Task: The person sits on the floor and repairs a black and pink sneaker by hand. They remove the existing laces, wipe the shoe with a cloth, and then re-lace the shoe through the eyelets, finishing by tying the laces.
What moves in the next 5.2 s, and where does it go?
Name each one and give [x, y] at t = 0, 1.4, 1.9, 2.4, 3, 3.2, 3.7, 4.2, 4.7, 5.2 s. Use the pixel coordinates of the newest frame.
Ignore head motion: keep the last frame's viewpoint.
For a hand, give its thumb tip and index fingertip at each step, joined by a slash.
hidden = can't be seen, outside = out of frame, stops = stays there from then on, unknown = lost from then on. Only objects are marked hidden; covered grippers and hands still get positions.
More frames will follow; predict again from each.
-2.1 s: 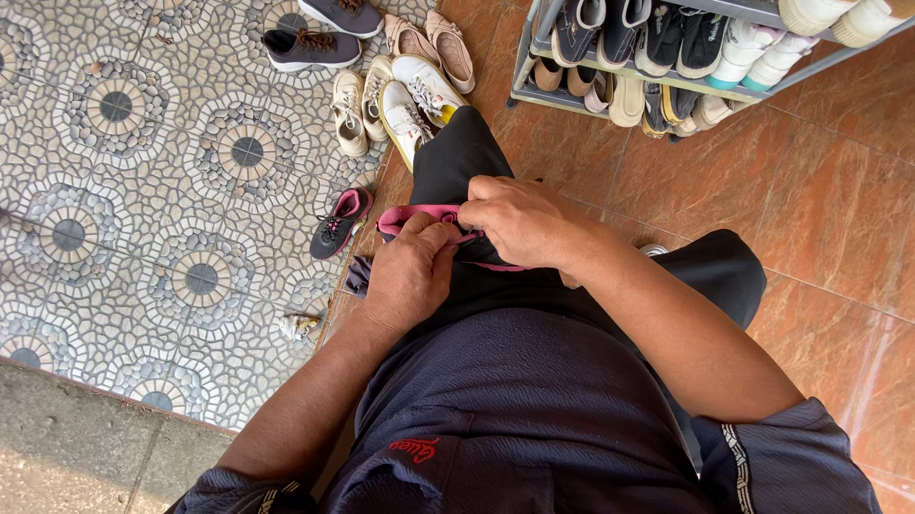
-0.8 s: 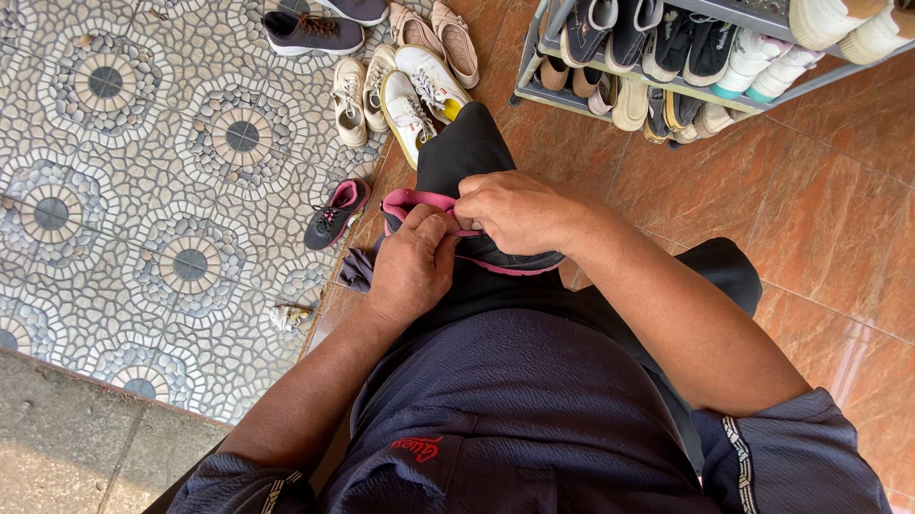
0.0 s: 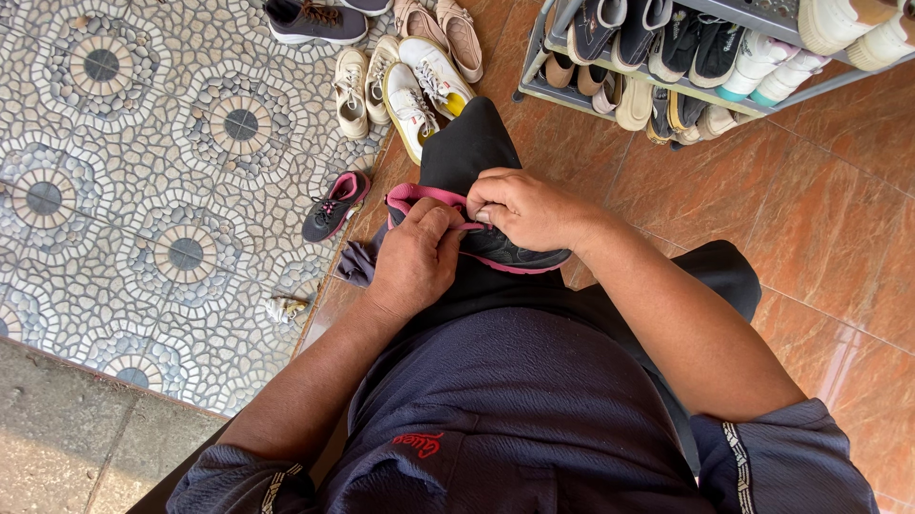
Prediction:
left hand: [460, 235]/[460, 225] [465, 246]/[465, 226] [465, 247]/[465, 235] [465, 246]/[468, 229] [463, 250]/[468, 238] [463, 257]/[471, 243] [465, 266]/[470, 251] [467, 266]/[466, 255] [471, 269]/[474, 251] [466, 270]/[470, 267]
right hand: [485, 213]/[479, 220] [484, 219]/[478, 220] [491, 220]/[488, 223] [497, 224]/[492, 231] [486, 227]/[488, 232] [490, 235]/[491, 239] [492, 245]/[491, 243] [490, 250]/[485, 247] [489, 248]/[487, 243] [501, 250]/[501, 246]

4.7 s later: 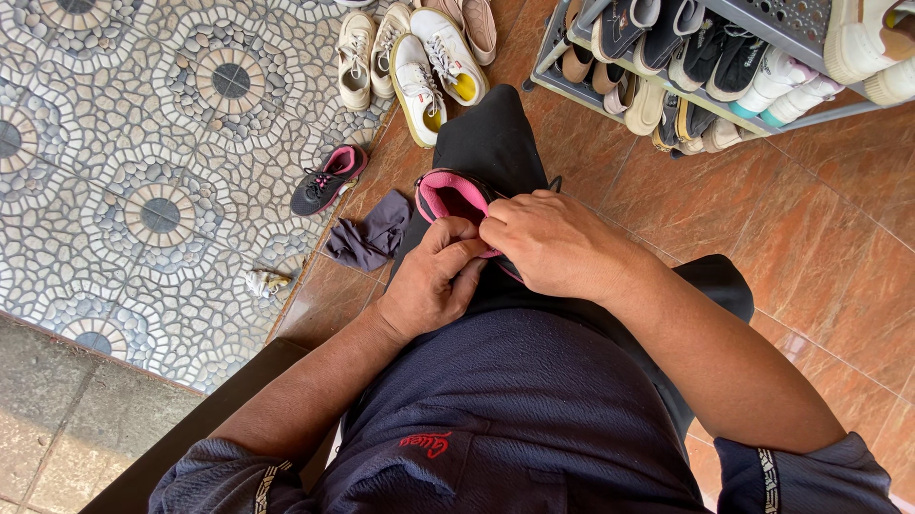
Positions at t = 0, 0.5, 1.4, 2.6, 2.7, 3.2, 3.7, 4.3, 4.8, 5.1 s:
black and pink sneaker: [479, 228] [485, 227] [488, 237] [496, 229] [494, 227] [484, 216] [500, 202] [506, 232] [606, 169] [623, 158]
left hand: [480, 267]/[486, 249] [474, 267]/[479, 266] [488, 247]/[484, 236] [487, 212]/[477, 204] [486, 212]/[475, 204] [468, 224]/[463, 201] [459, 237]/[455, 230] [456, 225]/[464, 198] [518, 210]/[525, 182] [517, 194]/[526, 190]
right hand: [502, 248]/[501, 242] [513, 251]/[514, 247] [512, 235]/[506, 238] [511, 209]/[495, 178] [510, 211]/[492, 187] [499, 209]/[503, 212] [803, 260]/[786, 269] [585, 236]/[573, 240] [664, 171]/[664, 146] [695, 182]/[721, 137]

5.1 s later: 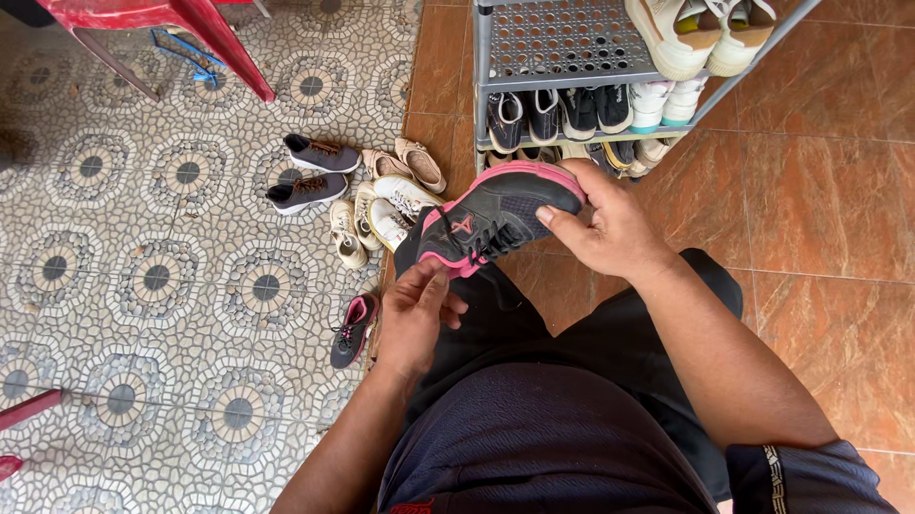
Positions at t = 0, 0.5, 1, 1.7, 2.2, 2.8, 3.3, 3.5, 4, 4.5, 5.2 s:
black and pink sneaker: [496, 217] [495, 230] [487, 237] [469, 258] [464, 249] [465, 243] [456, 283] [447, 300] [442, 301] stops
left hand: [443, 273]/[451, 267] [463, 276]/[470, 274] [441, 281]/[460, 295] [461, 295]/[468, 282] [430, 280]/[427, 292] [426, 271]/[422, 277] [421, 295]/[429, 302] [413, 297]/[418, 306] [399, 263]/[422, 252] [399, 278]/[401, 285] [404, 273]/[408, 268]
right hand: [546, 211]/[547, 175] [543, 208]/[543, 183] [539, 206]/[533, 186] [511, 212]/[510, 212] [506, 214]/[505, 199] [479, 301]/[470, 304] [480, 322]/[482, 325] [478, 317]/[479, 320] [481, 330]/[482, 331] [483, 316]/[486, 317] [480, 311]/[484, 311]

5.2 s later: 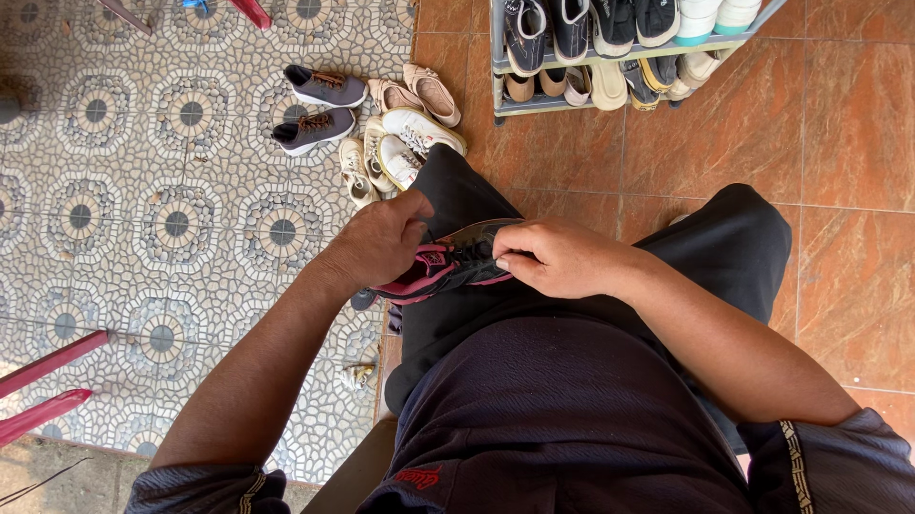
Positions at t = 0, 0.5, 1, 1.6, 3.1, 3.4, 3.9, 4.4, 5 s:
black and pink sneaker: [455, 263] [469, 257] [470, 257] [447, 243] [468, 252] [459, 258] [444, 260] [441, 260] [448, 264]
left hand: [419, 228]/[423, 221] [435, 260]/[412, 210] [426, 258]/[418, 264] [439, 253]/[440, 262] [456, 227]/[444, 217] [464, 233]/[465, 202] [410, 262]/[417, 245] [420, 256]/[411, 257] [435, 275]/[429, 270]
right hand: [501, 268]/[506, 267] [434, 226]/[430, 223] [433, 242]/[430, 241] [448, 260]/[451, 252] [463, 296]/[482, 305] [463, 301]/[464, 303] [472, 270]/[464, 270] [465, 277]/[462, 271] [434, 251]/[434, 251]

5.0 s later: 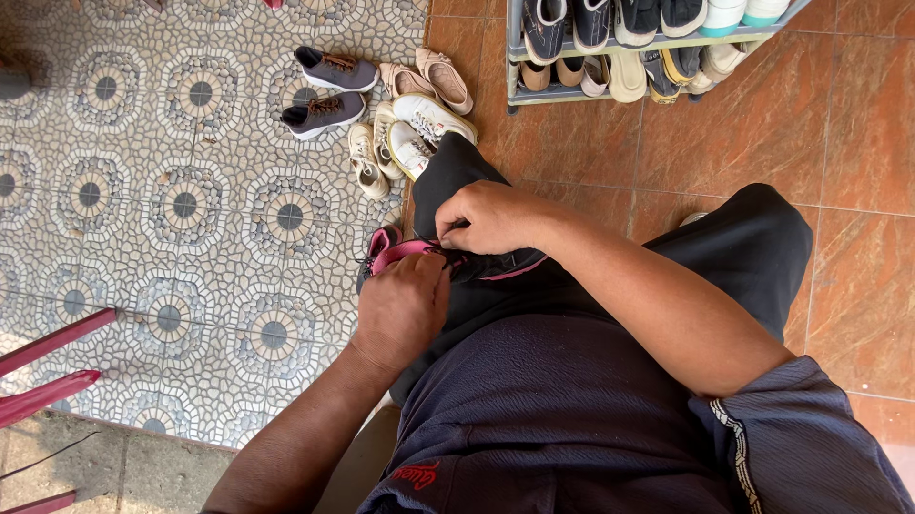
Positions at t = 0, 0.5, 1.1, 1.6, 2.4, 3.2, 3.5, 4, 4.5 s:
black and pink sneaker: [460, 258] [462, 261] [453, 250] [457, 254] [463, 250] [489, 240] [532, 235] [572, 222] [577, 94]
left hand: [448, 270]/[441, 265] [449, 262]/[451, 274] [448, 273]/[456, 272] [438, 286]/[439, 291] [414, 240]/[425, 258] [441, 272]/[450, 268] [458, 230]/[469, 209] [528, 183]/[605, 206] [497, 66]/[601, 49]
right hand: [446, 245]/[446, 245] [435, 231]/[432, 213] [464, 265]/[469, 263] [490, 234]/[492, 231] [511, 220]/[513, 217] [540, 208]/[535, 199] [604, 176]/[584, 156] [662, 102]/[658, 49] [596, 243]/[626, 199]

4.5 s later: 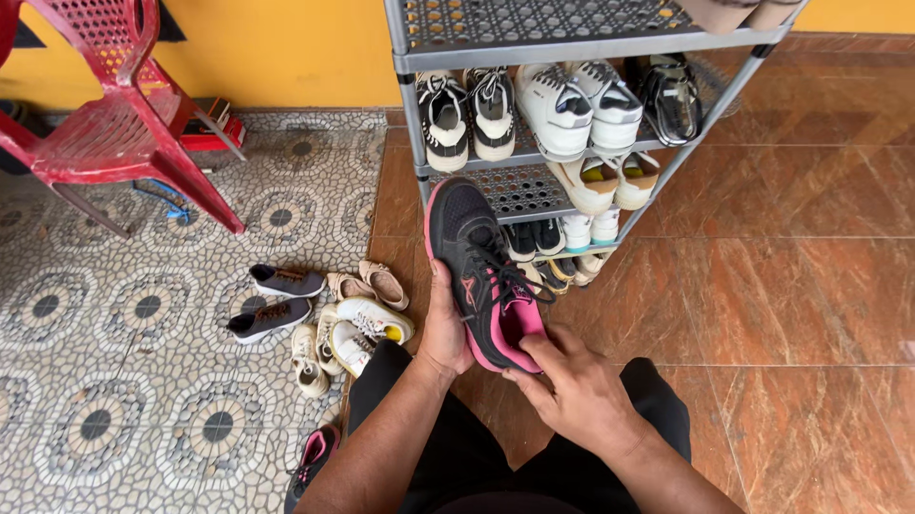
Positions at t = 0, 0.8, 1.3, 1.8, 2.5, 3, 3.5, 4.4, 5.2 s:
black and pink sneaker: [483, 276] [466, 16] [462, 16] hidden hidden hidden hidden hidden hidden
black and pink sneaker: [310, 464] [310, 464] [310, 464] [310, 464] [310, 464] [323, 431] [426, 380] [561, 368] [562, 371]
left hand: [430, 261]/[495, 250] [453, 365]/[429, 355] [443, 372]/[427, 354] [406, 386]/[393, 368] [335, 425]/[320, 433] [332, 407]/[332, 411] [443, 475]/[429, 455] [522, 453]/[532, 444] [492, 438]/[569, 402]
right hand: [513, 376]/[527, 341] [482, 61]/[499, 29] [469, 45]/[476, 2] unknown

